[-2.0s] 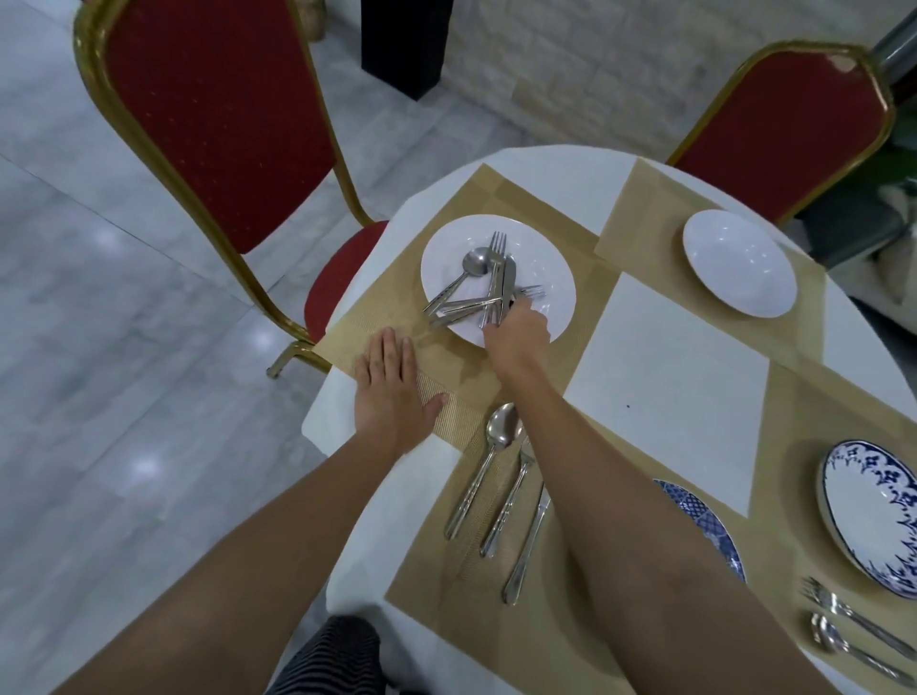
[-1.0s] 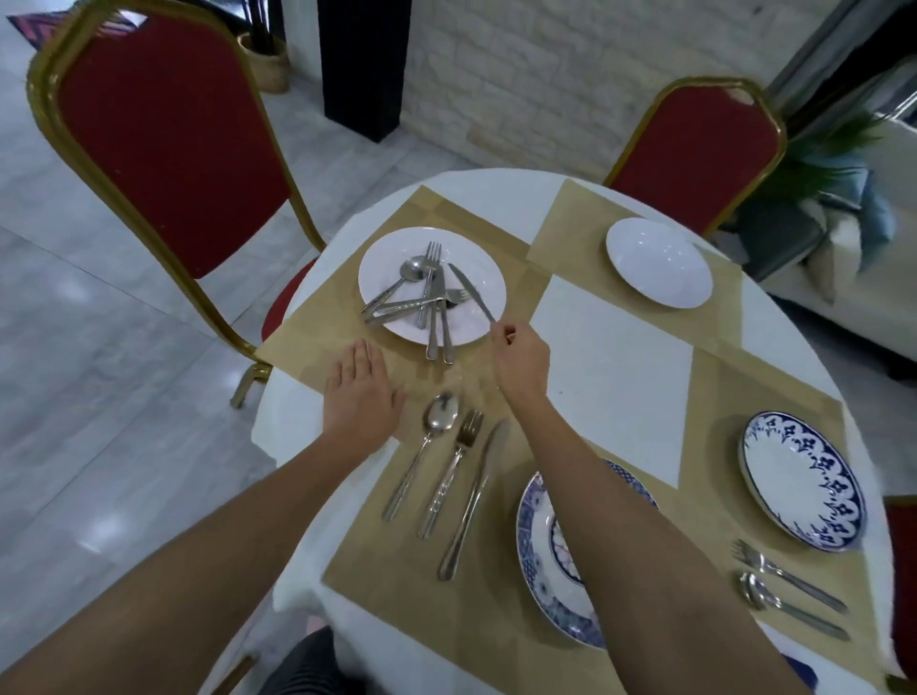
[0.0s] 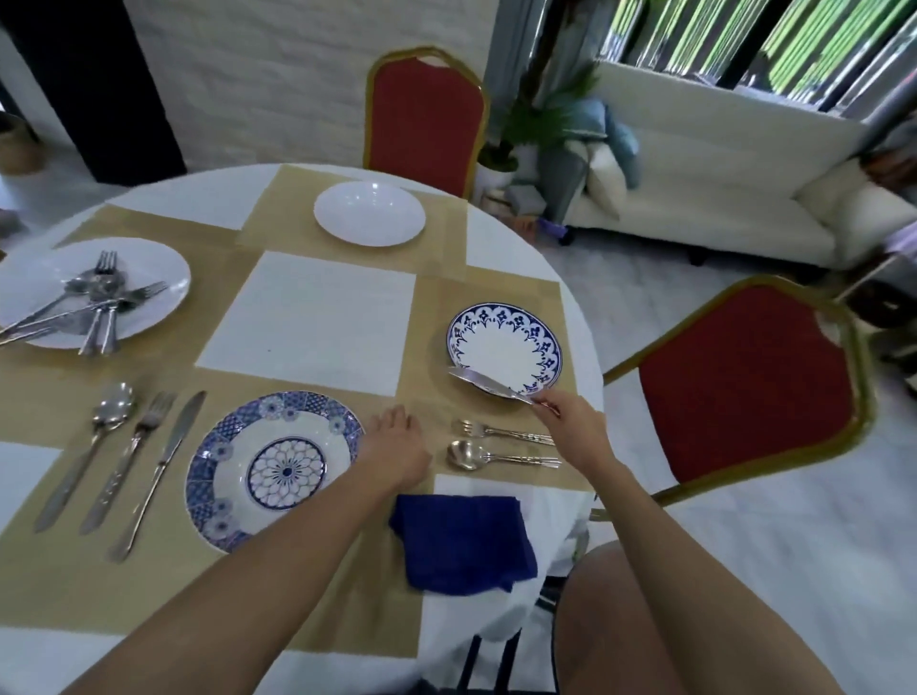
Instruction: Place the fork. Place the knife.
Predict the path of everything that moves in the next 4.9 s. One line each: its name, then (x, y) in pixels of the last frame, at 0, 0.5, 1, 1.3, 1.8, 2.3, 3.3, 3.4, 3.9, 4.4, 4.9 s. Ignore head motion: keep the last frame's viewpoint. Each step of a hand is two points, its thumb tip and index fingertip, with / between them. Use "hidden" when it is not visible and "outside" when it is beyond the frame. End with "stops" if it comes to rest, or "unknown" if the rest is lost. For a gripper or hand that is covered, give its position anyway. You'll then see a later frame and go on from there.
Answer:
silver table knife: (502, 390) (496, 411) (492, 414) (490, 414) (498, 414) (522, 418) stops
silver fork: (91, 306) (91, 306) (91, 306) (91, 306) (91, 306) (91, 306) (91, 306) (102, 303) (104, 311) (113, 308) (147, 273)
silver spoon: (50, 302) (50, 302) (50, 302) (50, 302) (50, 302) (50, 302) (50, 302) (66, 290) (80, 301) (83, 323) (89, 310)
left hand: (425, 446)/(408, 409) (434, 454)/(409, 399) (430, 457)/(407, 401) (431, 458)/(407, 402) (431, 444)/(406, 395) (286, 358)/(271, 315) (15, 324)/(39, 293) (27, 317)/(44, 286) (48, 290)/(70, 293) (51, 300)/(72, 305) (31, 303)/(56, 295)
right hand: (535, 402)/(528, 397) (530, 412)/(524, 415) (531, 424)/(516, 412) (530, 426)/(521, 411) (558, 421)/(552, 414) (381, 350)/(384, 327) (99, 316)/(85, 309) (91, 300)/(78, 296) (90, 303)/(82, 301) (100, 312)/(94, 315) (140, 278)/(123, 273)

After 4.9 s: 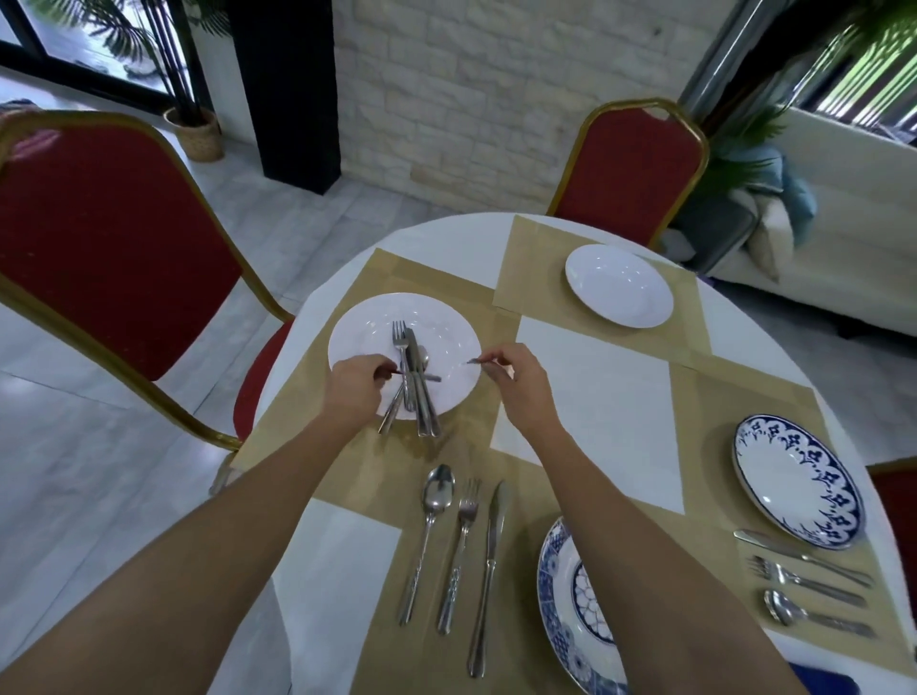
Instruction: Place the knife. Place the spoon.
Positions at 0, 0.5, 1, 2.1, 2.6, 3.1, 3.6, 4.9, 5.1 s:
silver fork: (490, 361) (562, 369) (522, 371) (726, 327) (741, 310) (705, 316) stops
silver spoon: (398, 373) (406, 370) (408, 384) (637, 321) (685, 317) (675, 304) (673, 311) (687, 314) (686, 313)
left hand: (376, 371)/(389, 362) (405, 389)/(404, 391) (395, 370)/(401, 362) (653, 331)/(653, 329) (706, 320)/(699, 315) (688, 303)/(685, 301) (684, 304)/(681, 302) (694, 332)/(696, 330) (641, 352)/(635, 347)
right hand: (485, 366)/(478, 362) (569, 376)/(562, 372) (528, 374)/(522, 371) (724, 325)/(719, 322) (738, 304)/(730, 306) (702, 306)/(700, 314) (703, 308)/(703, 317) (746, 325)/(757, 320) (724, 308)/(722, 304)

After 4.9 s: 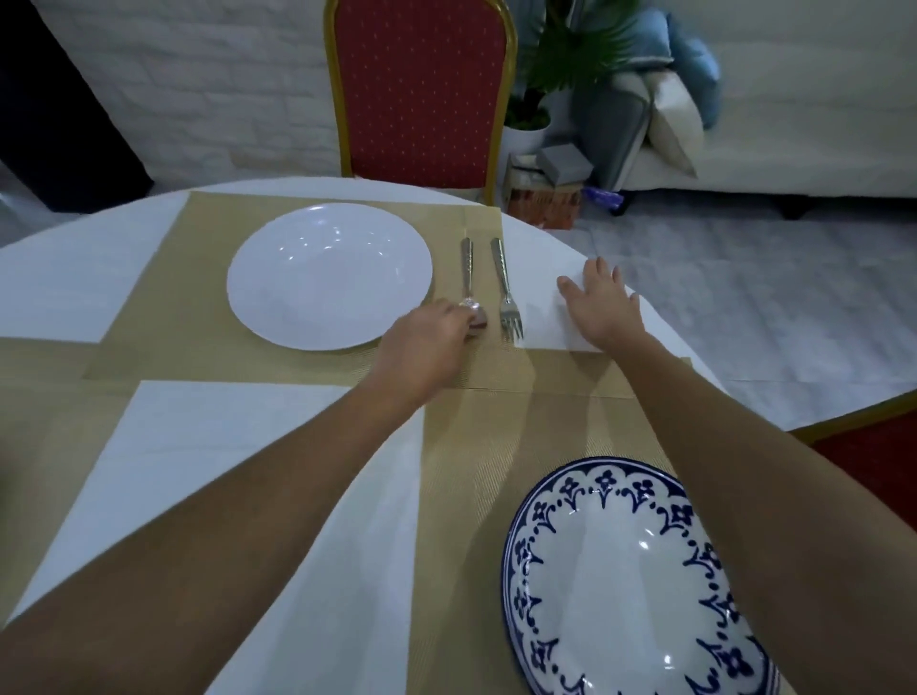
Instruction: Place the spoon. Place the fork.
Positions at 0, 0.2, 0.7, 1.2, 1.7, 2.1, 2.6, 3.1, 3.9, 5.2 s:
silver table knife: outside outside outside outside outside outside outside outside outside (423, 284)
white deep plate: (330, 275) (330, 275) (294, 266) (264, 258) stops
left hand: (453, 327)/(465, 318) (359, 392)/(366, 378) (263, 382)/(231, 338) (261, 399)/(225, 349) outside outside outside outside outside (413, 307)/(408, 304)
right hand: (564, 279)/(590, 262) (502, 268)/(511, 257) (363, 312)/(377, 279) (337, 304)/(352, 283) outside outside outside outside outside (417, 236)/(431, 238)

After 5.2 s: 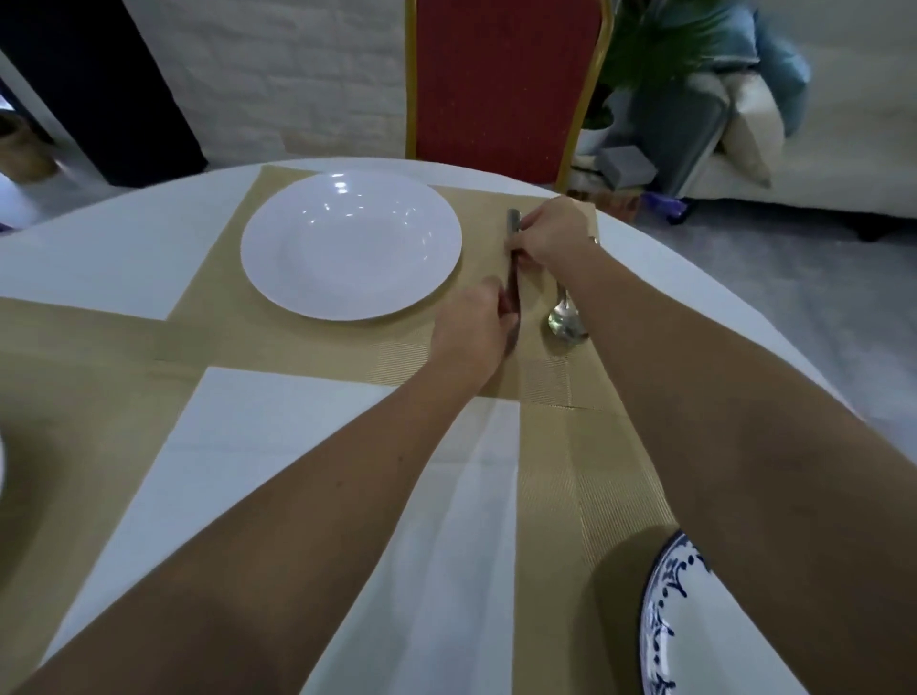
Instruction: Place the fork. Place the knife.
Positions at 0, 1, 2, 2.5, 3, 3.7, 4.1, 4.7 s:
left hand: (507, 309)/(500, 305) (289, 368)/(309, 318) outside outside outside outside outside outside
right hand: (507, 230)/(520, 234) (424, 332)/(424, 274) outside outside outside outside outside outside

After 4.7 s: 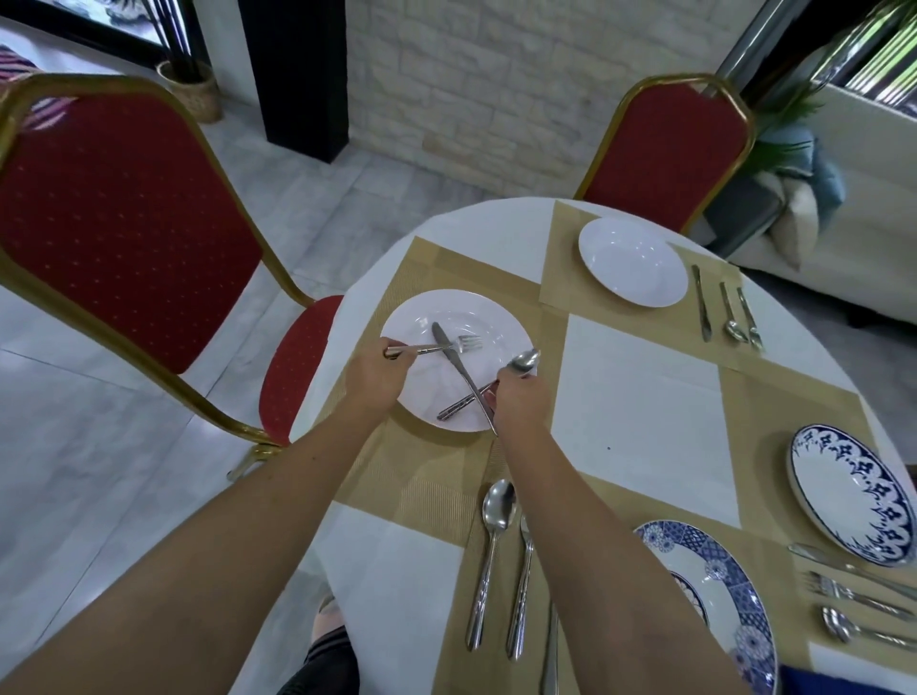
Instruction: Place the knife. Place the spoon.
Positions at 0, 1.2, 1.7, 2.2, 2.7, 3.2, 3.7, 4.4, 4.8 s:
silver fork: (433, 348) (257, 482) (257, 533) (353, 571) (402, 575) (433, 573) stops
silver spoon: (489, 385) (443, 471) (427, 449) (415, 450) (422, 450) (422, 450) (422, 450) (420, 442) (425, 419)
white dinner plate: (458, 358) (458, 358) (458, 358) (458, 358) (458, 358) (461, 355) (480, 331) stops
left hand: (408, 347)/(406, 348) (223, 440)/(220, 435) (209, 482)/(219, 484) (315, 475)/(319, 469) (361, 468)/(340, 465) (416, 501)/(365, 449) (416, 487)/(360, 441) (420, 516)/(399, 464) (429, 493)/(408, 440)
right hand: (503, 377)/(501, 381) (466, 467)/(461, 471) (433, 469)/(427, 468) (436, 462)/(431, 462) (528, 419)/(528, 404) (498, 412)/(499, 400) (519, 385)/(524, 375) (432, 436)/(424, 437) (436, 404)/(432, 407)

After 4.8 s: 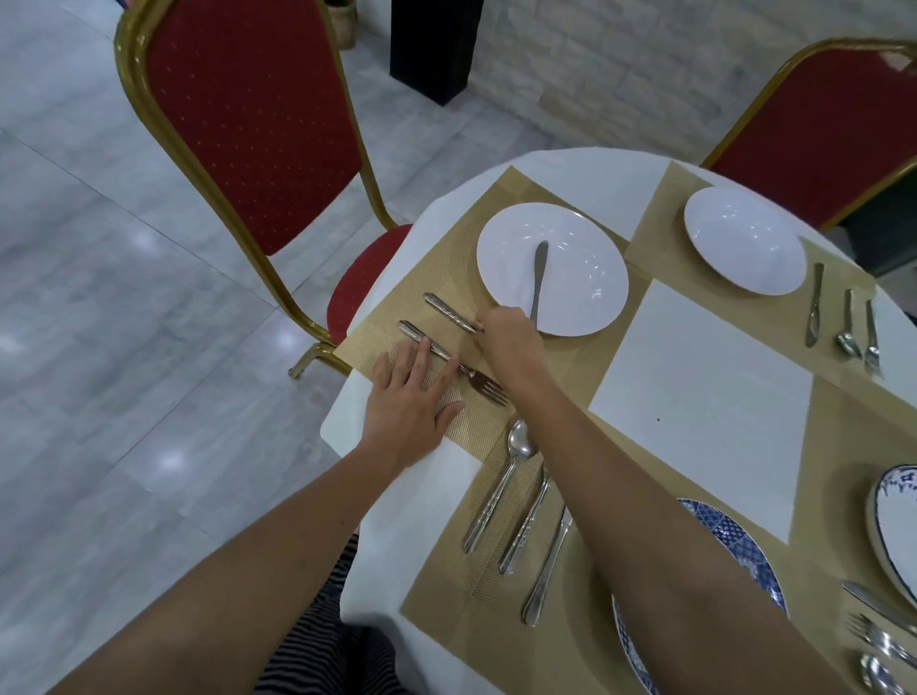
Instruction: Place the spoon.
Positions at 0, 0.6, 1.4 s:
silver table knife: (537, 287) (532, 290) (425, 316)
left hand: (462, 398)/(455, 347) (439, 405)/(421, 361) (425, 430)/(403, 380)
right hand: (490, 325)/(485, 329) (523, 295)/(531, 286) (436, 326)/(433, 328)

